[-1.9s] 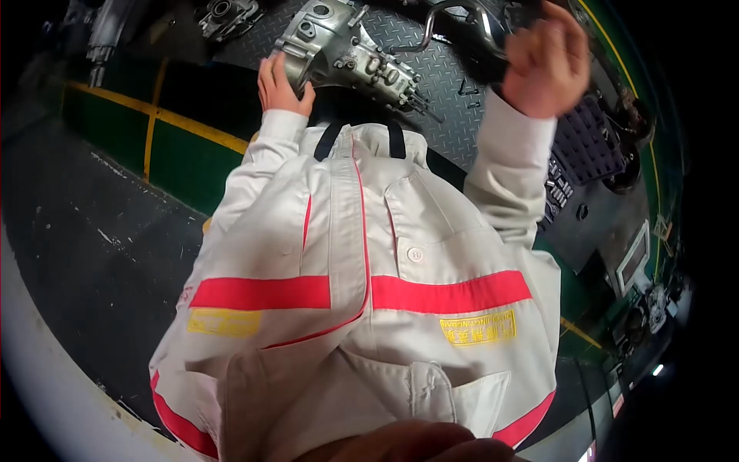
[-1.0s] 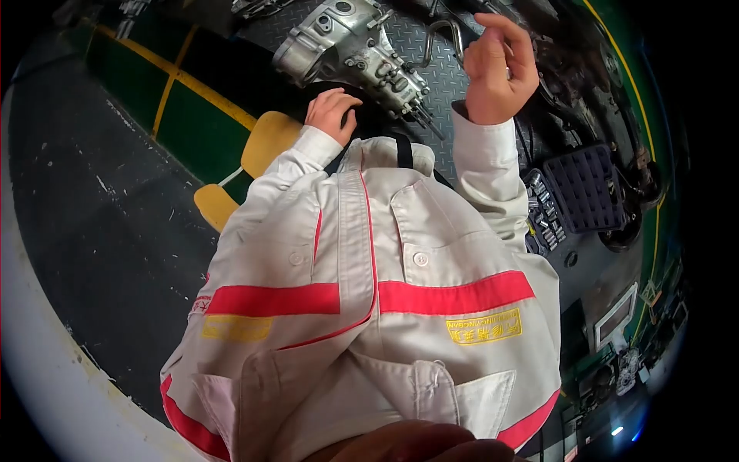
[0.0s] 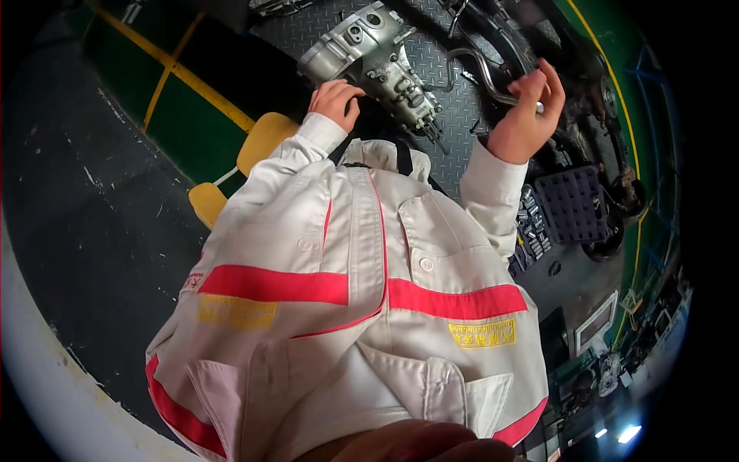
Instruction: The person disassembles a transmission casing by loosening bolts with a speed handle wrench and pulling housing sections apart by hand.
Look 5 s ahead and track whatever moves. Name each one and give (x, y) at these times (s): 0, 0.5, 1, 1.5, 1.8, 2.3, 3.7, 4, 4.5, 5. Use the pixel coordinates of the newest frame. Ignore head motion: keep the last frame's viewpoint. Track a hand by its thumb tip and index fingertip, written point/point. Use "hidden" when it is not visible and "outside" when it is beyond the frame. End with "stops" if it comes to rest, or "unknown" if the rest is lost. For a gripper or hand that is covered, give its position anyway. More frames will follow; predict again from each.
chrome speed handle wrench: (479, 65) (448, 60) (474, 43) (471, 45) (461, 30) (444, 8) (469, 50) (457, 63) (461, 70) (493, 77)
left hand: (354, 101)/(360, 93) (367, 73)/(376, 65) (379, 75)/(392, 70) (375, 75)/(387, 67) (369, 77)/(380, 72) (364, 77)/(375, 72) (361, 79)/(373, 74) stops
right hand: (533, 72)/(537, 64) (493, 57)/(502, 37) (528, 67)/(520, 65) (530, 70)/(513, 76) (488, 19)/(483, 15) (469, 23)/(465, 23) (523, 45)/(516, 50) (519, 43)/(511, 52) (515, 34)/(509, 45) (533, 38)/(526, 49)

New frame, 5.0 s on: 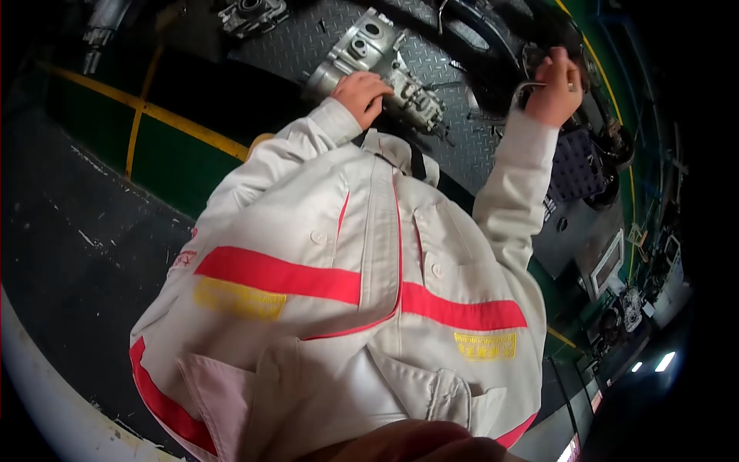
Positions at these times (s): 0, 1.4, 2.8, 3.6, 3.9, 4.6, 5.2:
chrome speed handle wrench: (517, 90) (484, 68) (495, 144) (507, 202) (516, 227) (542, 202) (504, 159)
left hand: (376, 99)/(388, 92) (379, 97)/(390, 91) (378, 100)/(392, 95) (433, 87)/(435, 79) (444, 91)/(444, 76) (392, 112)/(382, 104) (338, 138)/(330, 130)
right hand: (551, 53)/(544, 61) (540, 53)/(534, 56) (592, 164)/(567, 159) (570, 237)/(552, 232) (554, 251)/(540, 246) (589, 218)/(577, 216) (600, 161)/(576, 157)

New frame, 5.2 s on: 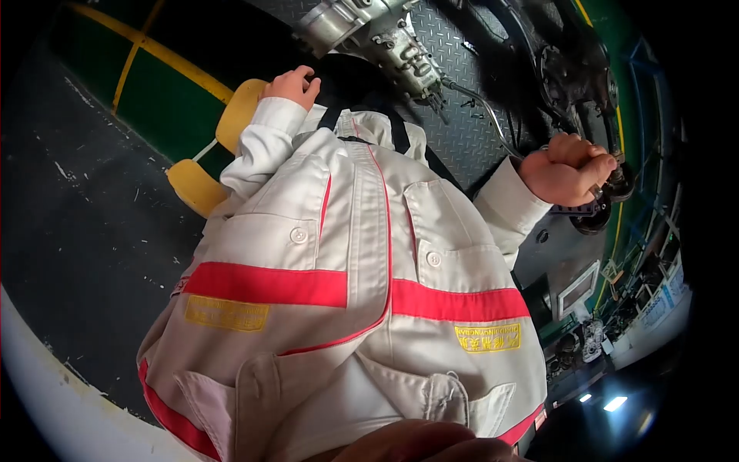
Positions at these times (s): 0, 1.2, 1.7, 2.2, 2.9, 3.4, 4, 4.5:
chrome speed handle wrench: (499, 129) (456, 78) (502, 107) (502, 59) (478, 106) (490, 118) (470, 103) (497, 77)
left hand: (315, 82)/(308, 74) (258, 71)/(256, 62) (265, 59)/(263, 51) (285, 55)/(284, 46) (284, 54)/(285, 47) (285, 56)/(285, 48) (278, 65)/(279, 57) (280, 64)/(280, 56)
right hand: (615, 163)/(587, 149) (552, 56)/(535, 71) (614, 145)/(601, 134) (574, 104)/(559, 93) (589, 83)/(556, 70) (612, 130)/(599, 116) (580, 75)/(560, 63) (603, 89)/(594, 79)

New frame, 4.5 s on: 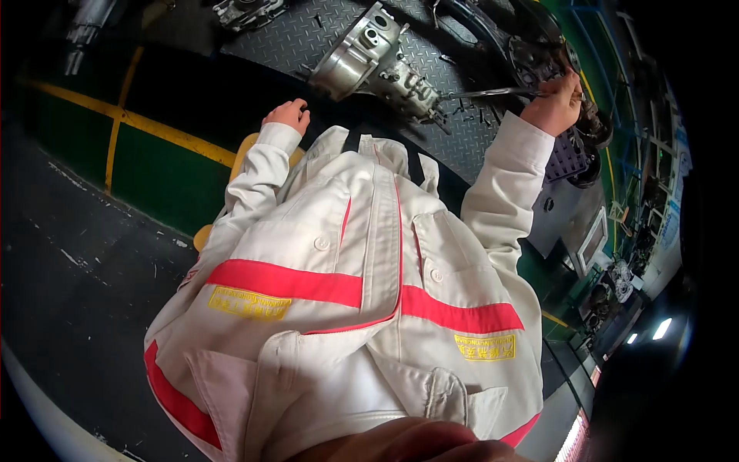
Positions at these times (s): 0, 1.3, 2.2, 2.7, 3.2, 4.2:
chrome speed handle wrench: (502, 92) (507, 84) (516, 106) (489, 113) (511, 86) (567, 102)
long dark bolt: (319, 21) (319, 21) (319, 21) (319, 21) (313, 3) (311, 14)
left hand: (304, 113)/(301, 105) (312, 99)/(309, 93) (301, 99)/(295, 93) (279, 57)/(277, 55) (318, 16)/(321, 6) (308, 19)/(306, 13)
right hand: (577, 82)/(569, 74) (577, 87)/(565, 80) (590, 121)/(590, 120) (588, 117)/(578, 97) (599, 124)/(586, 121) (599, 120)/(583, 94)

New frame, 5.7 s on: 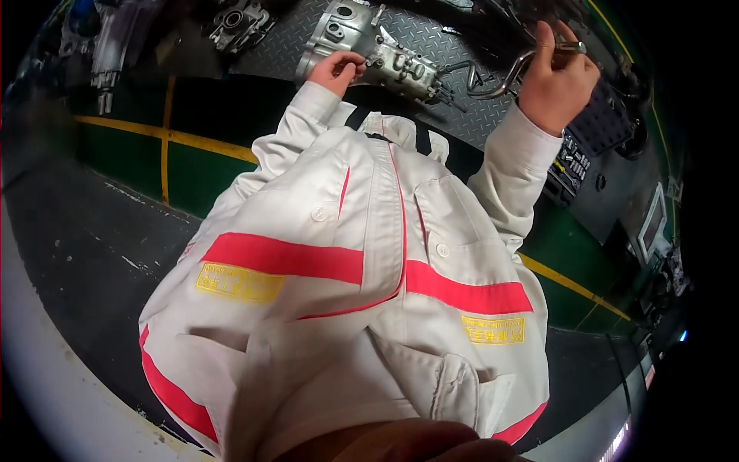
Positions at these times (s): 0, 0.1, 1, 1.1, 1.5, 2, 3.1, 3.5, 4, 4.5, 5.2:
chrome speed handle wrench: (506, 87) (505, 88) (485, 31) (488, 32) (503, 82) (489, 10) (512, 57) (508, 36) (510, 71) (532, 33) (504, 36)
long dark bolt: (352, 64) (351, 62) (367, 64) (364, 64) (365, 64) (365, 67) (348, 54) (344, 49) (347, 52) (356, 57) (356, 58)
left hand: (353, 65)/(361, 59) (352, 64)/(359, 58) (366, 64)/(377, 61) (365, 65)/(376, 63) (366, 66)/(375, 63) (368, 69)/(378, 66) (348, 53)/(358, 49) (344, 48)/(353, 45) (348, 51)/(357, 47) (353, 55)/(363, 52) (356, 58)/(366, 54)
right hand: (542, 26)/(555, 28) (541, 30)/(562, 40) (537, 35)/(547, 32) (537, 35)/(546, 34) (545, 39)/(551, 23) (552, 43)/(573, 33) (576, 53)/(592, 41) (568, 37)/(589, 37) (587, 67)/(616, 71) (599, 82)/(607, 80) (566, 41)/(562, 33)

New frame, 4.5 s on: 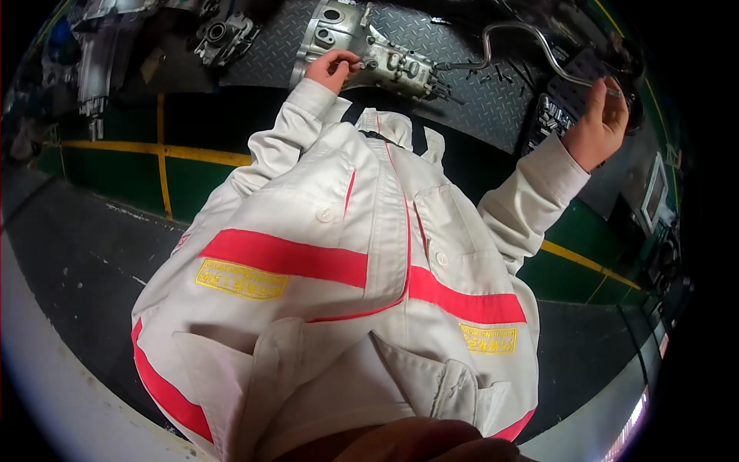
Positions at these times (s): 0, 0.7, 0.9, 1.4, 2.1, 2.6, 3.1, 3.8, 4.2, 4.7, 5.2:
chrome speed handle wrench: (531, 32) (507, 44) (504, 35) (469, 99) (497, 206) (470, 227) (519, 201) (481, 175) (458, 154) (449, 151) (451, 134)
long dark bolt: (350, 64) (351, 65) (350, 64) (370, 62) (449, 66) (493, 73) hidden hidden hidden hidden hidden
left hand: (347, 62)/(356, 58) (350, 65)/(360, 59) (350, 65)/(360, 59) (369, 63)/(378, 59) (437, 69)/(438, 59) (492, 71)/(488, 58) (445, 91)/(453, 79) (331, 165)/(328, 153) (320, 169)/(318, 160) (317, 160)/(320, 151) (349, 132)/(355, 125)
right hand: (601, 83)/(608, 80) (570, 50)/(566, 40) (587, 78)/(574, 63) (609, 77)/(587, 58) (540, 185)/(532, 184) (485, 192)/(480, 195) (540, 185)/(533, 185) (595, 170)/(574, 152) (568, 127)/(548, 111) (565, 125)/(542, 106) (570, 100)/(550, 84)

